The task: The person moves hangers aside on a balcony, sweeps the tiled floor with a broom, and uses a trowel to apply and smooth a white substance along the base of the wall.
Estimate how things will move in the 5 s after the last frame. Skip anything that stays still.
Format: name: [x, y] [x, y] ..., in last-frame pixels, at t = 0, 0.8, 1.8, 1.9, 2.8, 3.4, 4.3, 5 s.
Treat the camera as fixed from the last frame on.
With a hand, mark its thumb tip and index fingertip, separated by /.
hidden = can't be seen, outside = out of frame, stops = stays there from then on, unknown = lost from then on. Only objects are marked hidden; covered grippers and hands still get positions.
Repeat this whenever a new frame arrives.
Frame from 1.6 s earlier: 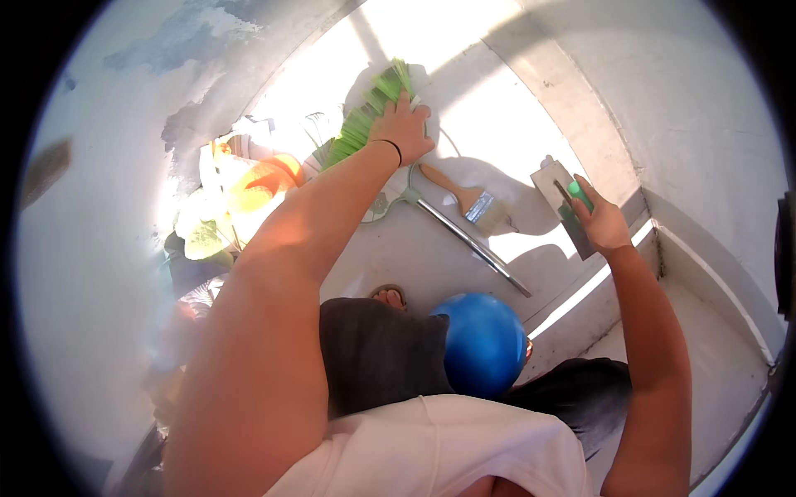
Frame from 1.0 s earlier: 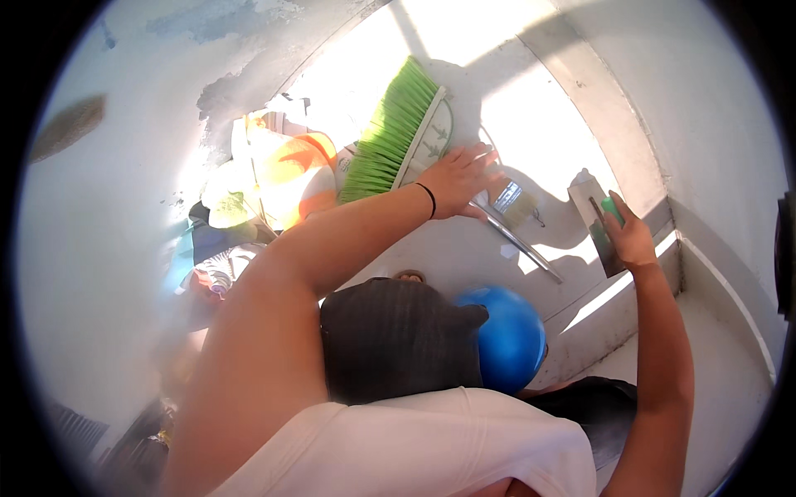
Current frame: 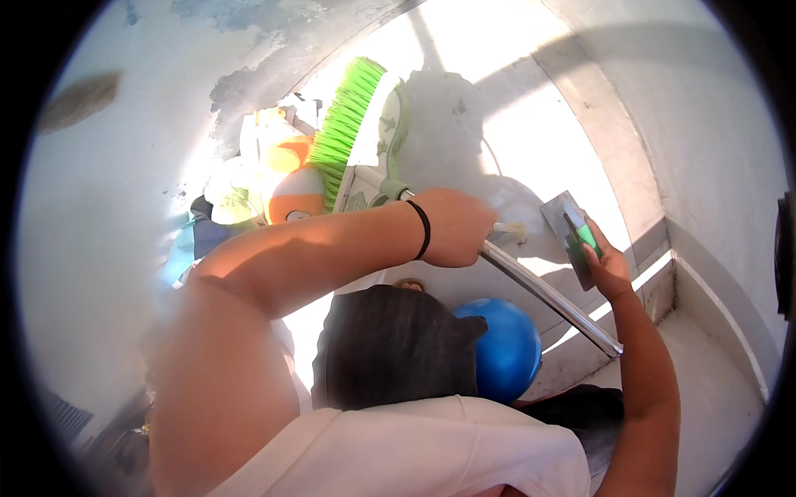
metal trowel with green handle: [575, 236] [481, 151] [423, 55] [418, 55] [447, 80] [483, 87] [479, 61] [505, 8]
green broom with metal handle: [379, 168] [347, 156] stops
paintbrush with wooden handle: [504, 232] [435, 238] stops
left hand: [466, 250]/[466, 241] [411, 152]/[416, 131] [417, 155]/[422, 138] [418, 156]/[423, 138] [413, 158]/[417, 140] stops
right hand: [586, 244]/[589, 217] [489, 144]/[494, 122] [430, 56]/[435, 40] [419, 47]/[424, 33] [454, 70]/[455, 53] [485, 76]/[485, 61] [481, 47]/[485, 37] outside

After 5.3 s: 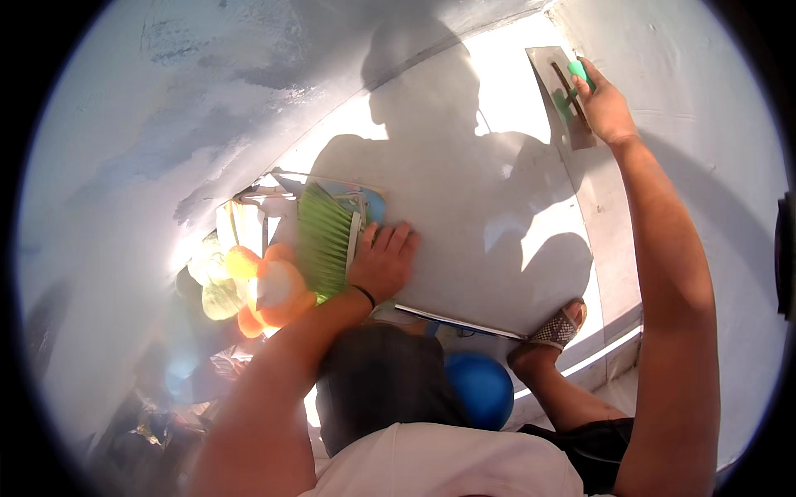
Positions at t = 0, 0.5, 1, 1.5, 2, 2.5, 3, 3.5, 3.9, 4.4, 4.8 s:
metal trowel with green handle: [563, 94] [562, 79] [562, 102] [574, 148] [589, 152] [612, 222] [614, 216] [610, 215] [590, 206] [600, 244] [612, 263]
left hand: [408, 259]/[415, 237] [407, 258]/[414, 237] [400, 258]/[407, 236] [404, 259]/[411, 237] [396, 258]/[405, 237] [394, 254]/[406, 229] [387, 251]/[401, 226] [383, 254]/[394, 226] [383, 250]/[395, 223] [382, 244]/[395, 217] [380, 240]/[396, 214]
right hand: [576, 78]/[581, 60] [573, 59]/[576, 45] [573, 85]/[576, 63] [589, 146]/[593, 123] [604, 140]/[607, 116] [625, 226]/[633, 204] [625, 222]/[630, 199] [620, 220]/[626, 196] [600, 213]/[608, 194] [610, 248]/[622, 242] [625, 264]/[629, 257]

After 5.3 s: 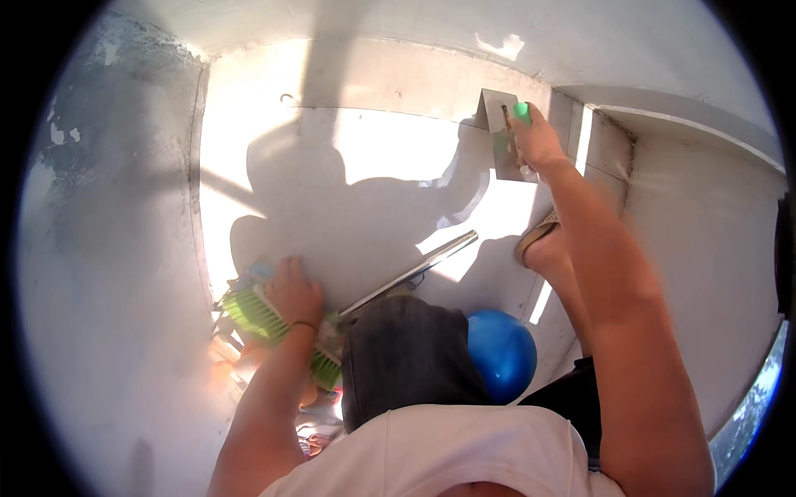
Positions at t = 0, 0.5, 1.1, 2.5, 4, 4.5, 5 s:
metal trowel with green handle: [507, 133] [527, 155] [549, 123] [588, 166] [608, 297] [607, 262] [614, 229]
left hand: [309, 282]/[295, 258] [311, 283]/[297, 258] [307, 283]/[296, 258] [302, 289]/[288, 263] [302, 282]/[288, 256] [295, 277]/[284, 254] [279, 275]/[272, 252]
right hand: [515, 122]/[526, 108] [536, 145]/[546, 131] [560, 111]/[560, 102] [598, 162]/[604, 158] [617, 291]/[623, 272] [615, 264]/[623, 254] [623, 235]/[632, 224]

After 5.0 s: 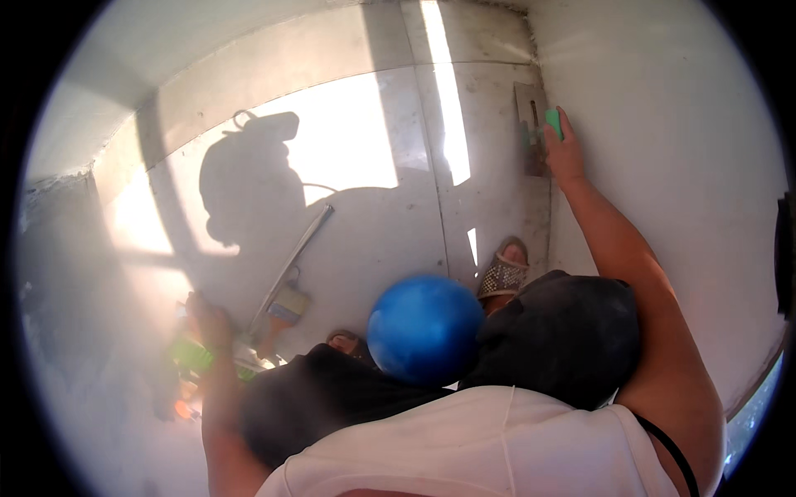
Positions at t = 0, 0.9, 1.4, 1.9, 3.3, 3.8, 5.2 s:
metal trowel with green handle: [536, 128] [522, 128] [523, 98] [519, 118] [507, 93] [517, 43] [512, 59]
left hand: [212, 309]/[198, 293] [260, 233]/[235, 191] [255, 237]/[233, 194] [252, 238]/[232, 193] stops
right hand: [548, 132]/[559, 115] [531, 120]/[544, 99] [529, 100]/[540, 84] [529, 109]/[543, 89] [516, 87]/[527, 68] [519, 36]/[524, 27] [515, 46]/[521, 35]

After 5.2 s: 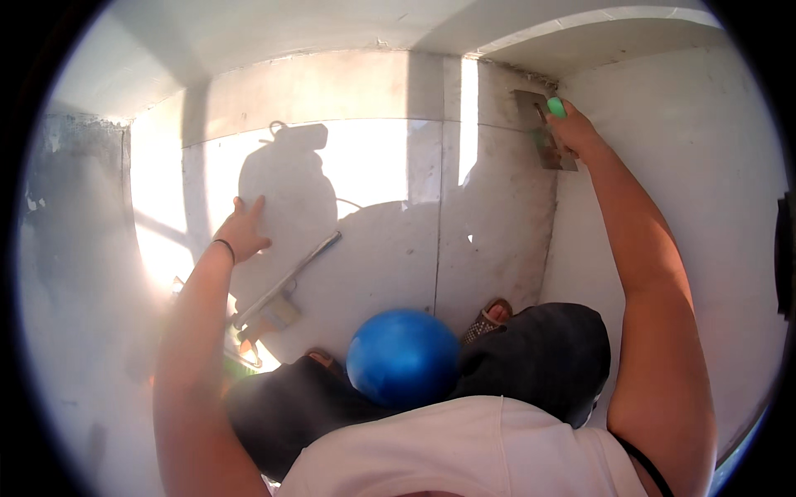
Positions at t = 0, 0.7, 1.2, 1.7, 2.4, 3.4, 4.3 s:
metal trowel with green handle: [545, 125] [587, 82] [592, 71] [564, 78] [542, 60] [558, 133] [528, 238]
left hand: [264, 246]/[259, 196] [268, 250]/[264, 197] [275, 235]/[273, 186] [272, 253]/[272, 201] [273, 244]/[277, 193] [277, 241]/[282, 193] [265, 167]/[246, 151]
right hand: [550, 113]/[558, 103] [597, 106]/[579, 94] [609, 92]/[580, 80] [565, 97]/[559, 83] [551, 85]/[539, 76] [568, 167]/[552, 141] [542, 238]/[543, 217]

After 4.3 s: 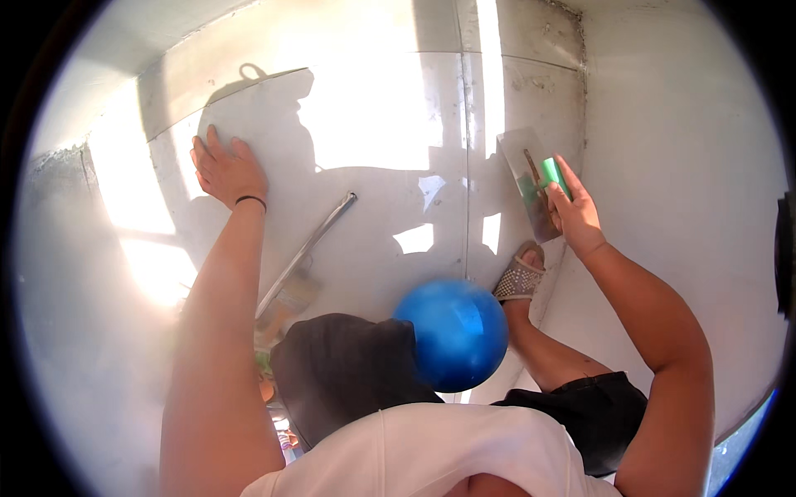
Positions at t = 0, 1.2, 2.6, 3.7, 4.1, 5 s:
metal trowel with green handle: [535, 184] [524, 146] [534, 55] [491, 86] [474, 134] [450, 203]
right hand: [551, 185]/[550, 161] [541, 137]/[549, 119] [547, 51]/[553, 42] [497, 77]/[504, 49] [490, 149]/[501, 114] [460, 236]/[465, 200]

